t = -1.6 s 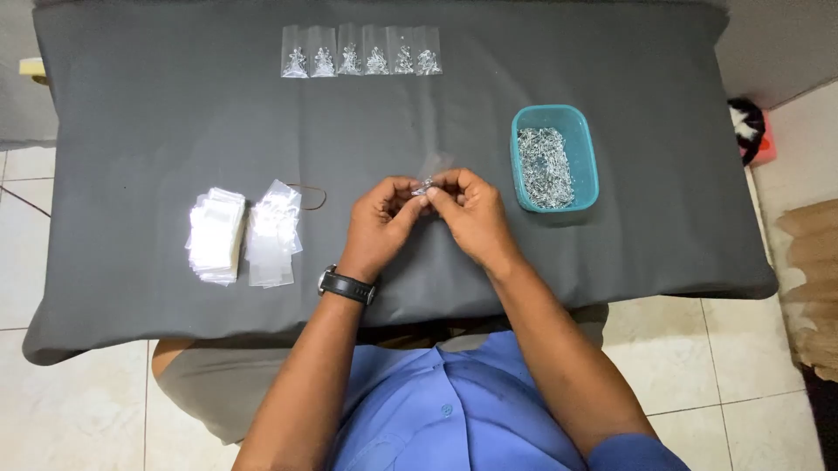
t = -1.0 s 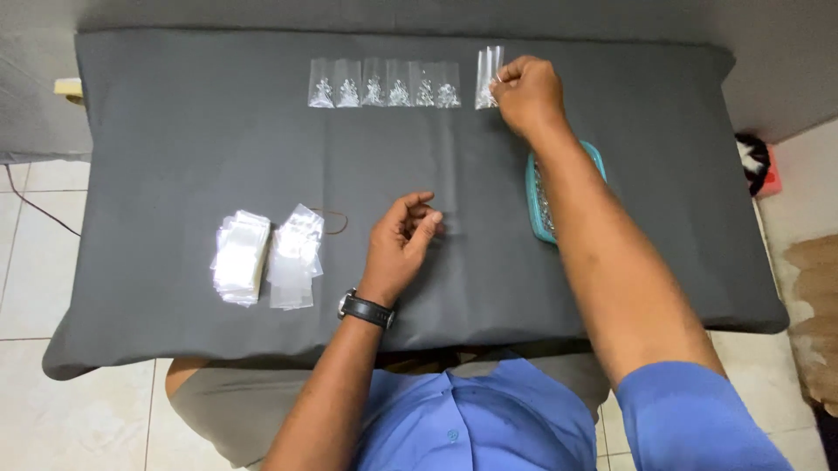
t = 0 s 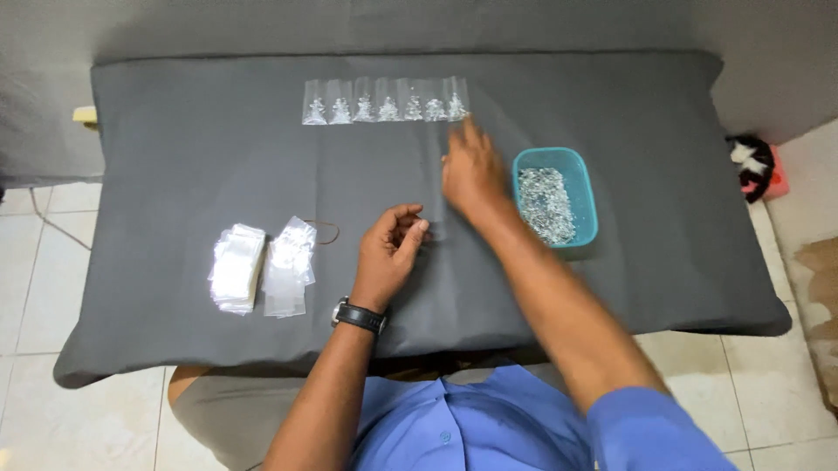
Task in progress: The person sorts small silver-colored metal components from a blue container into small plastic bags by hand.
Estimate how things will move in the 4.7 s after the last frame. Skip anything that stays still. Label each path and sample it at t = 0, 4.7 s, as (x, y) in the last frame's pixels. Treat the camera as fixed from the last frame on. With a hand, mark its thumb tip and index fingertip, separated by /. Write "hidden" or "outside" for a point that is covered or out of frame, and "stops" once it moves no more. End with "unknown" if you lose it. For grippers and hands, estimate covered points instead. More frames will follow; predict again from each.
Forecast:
right hand: (449, 162)/(453, 138) (564, 190)/(561, 184)

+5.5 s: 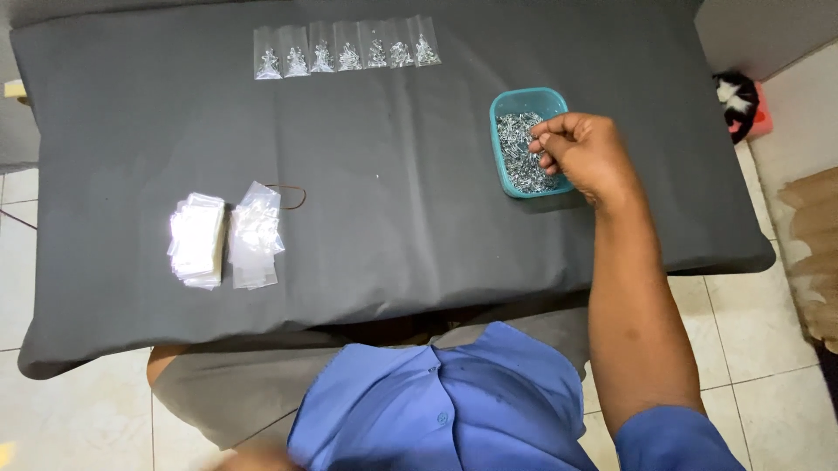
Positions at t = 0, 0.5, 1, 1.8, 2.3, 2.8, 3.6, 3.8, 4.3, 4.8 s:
right hand: (541, 138)/(533, 133) (513, 155)/(510, 147) (531, 142)/(529, 135) (532, 147)/(526, 134) (509, 149)/(505, 140) (539, 129)/(532, 124) (534, 132)/(526, 127) (533, 132)/(525, 128) (542, 139)/(535, 134) (513, 151)/(513, 146)

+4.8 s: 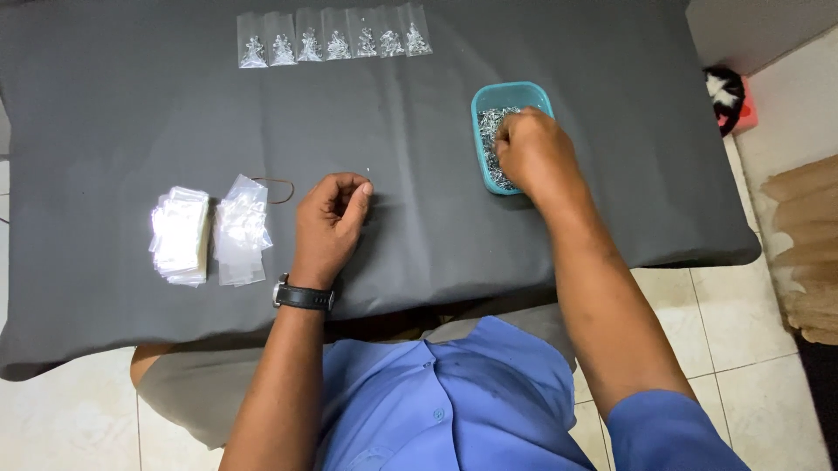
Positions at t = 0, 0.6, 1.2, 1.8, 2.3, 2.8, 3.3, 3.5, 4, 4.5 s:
small clear plastic bag: hidden hidden hidden hidden (233, 246) (387, 247) (395, 241) (394, 239) (426, 225) (388, 205)
left hand: (368, 186)/(368, 185) (316, 232)/(307, 209) (257, 257)/(255, 237) (247, 263)/(224, 231) (245, 241)/(243, 231) (379, 256)/(381, 240) (309, 229)/(291, 193) (305, 228)/(291, 196) (417, 234)/(423, 214) (391, 197)/(393, 198)
right hand: (504, 144)/(503, 139) (484, 179)/(478, 179) (430, 245)/(421, 242) (429, 246)/(420, 245) (430, 248)/(420, 246) (404, 241)/(392, 234) (406, 236)/(401, 232) (406, 236)/(400, 231) (423, 225)/(417, 236) (437, 354)/(432, 354)

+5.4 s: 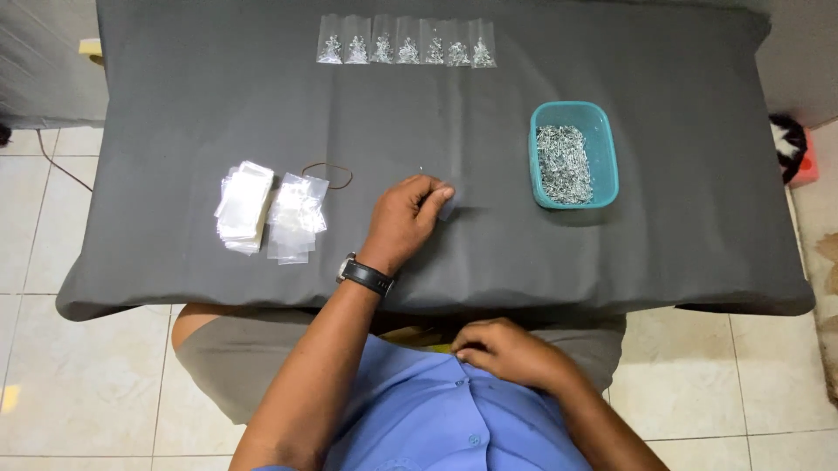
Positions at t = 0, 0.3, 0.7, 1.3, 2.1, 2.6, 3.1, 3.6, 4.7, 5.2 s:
small clear plastic bag: (446, 204) (474, 213) (475, 211) (481, 207) (496, 211) (494, 215) (495, 209) (486, 215) (461, 164) (460, 160)
left hand: (449, 190)/(446, 198) (468, 205)/(460, 212) (471, 212)/(469, 209) (470, 211)/(474, 205) (473, 215)/(497, 196) (475, 215)/(497, 196) (478, 217)/(489, 188) (473, 218)/(487, 190) (463, 184)/(456, 159) (463, 184)/(453, 160)
right hand: (461, 350)/(457, 353) (492, 226)/(501, 201) (482, 205)/(479, 216) (480, 215)/(482, 212) (478, 219)/(473, 218) (478, 225)/(467, 221) (486, 216)/(469, 215) (469, 232)/(459, 218) (548, 179)/(548, 164) (565, 166)/(563, 160)

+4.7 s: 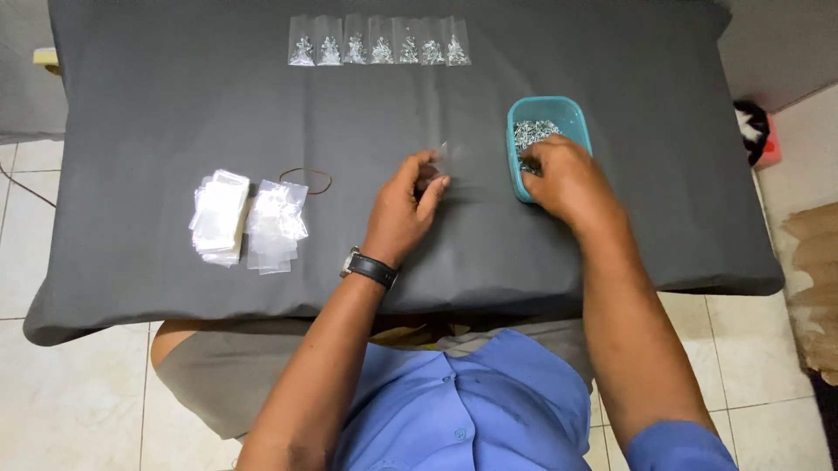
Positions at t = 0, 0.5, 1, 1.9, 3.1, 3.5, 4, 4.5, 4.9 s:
small clear plastic bag: (441, 162) (441, 159) (441, 158) (457, 160) (452, 164) (453, 191) (488, 187) (486, 185) (496, 185)
left hand: (445, 182)/(436, 157) (444, 182)/(433, 158) (444, 180)/(433, 157) (450, 187)/(442, 161) (449, 189)/(441, 162) (460, 204)/(456, 172) (482, 214)/(492, 177) (486, 179)/(488, 172) (499, 172)/(493, 171)
right hand: (528, 173)/(527, 158) (544, 160)/(541, 154) (543, 155)/(538, 145) (488, 142)/(484, 127) (533, 142)/(528, 132) (469, 188)/(469, 176) (497, 178)/(482, 175) (493, 181)/(476, 191) (497, 177)/(475, 190)

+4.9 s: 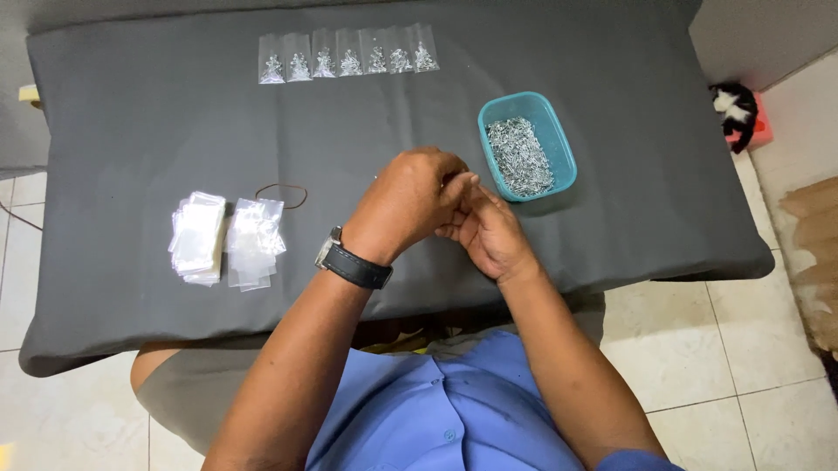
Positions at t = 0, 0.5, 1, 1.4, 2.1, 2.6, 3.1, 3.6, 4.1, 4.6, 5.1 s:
small clear plastic bag: (467, 190) (453, 187) (441, 187) (449, 179) (473, 190) (476, 172) (475, 171) (463, 196) (465, 196) (427, 194) (424, 195)
left hand: (465, 178)/(461, 177) (444, 171)/(433, 179) (426, 160)/(430, 163) (415, 182)/(419, 180) (424, 201)/(426, 195) (424, 199)/(426, 194) (423, 197)/(425, 193) (423, 199)/(424, 195) (416, 185)/(421, 173) (414, 191)/(411, 183) (418, 192)/(417, 184)
right hand: (470, 181)/(449, 195) (467, 188)/(457, 195) (471, 188)/(464, 194) (474, 189)/(461, 191) (488, 194)/(472, 199) (484, 190)/(470, 188) (481, 193)/(468, 192) (465, 210)/(455, 202) (469, 198)/(457, 199) (434, 201)/(434, 199) (441, 170)/(435, 179)

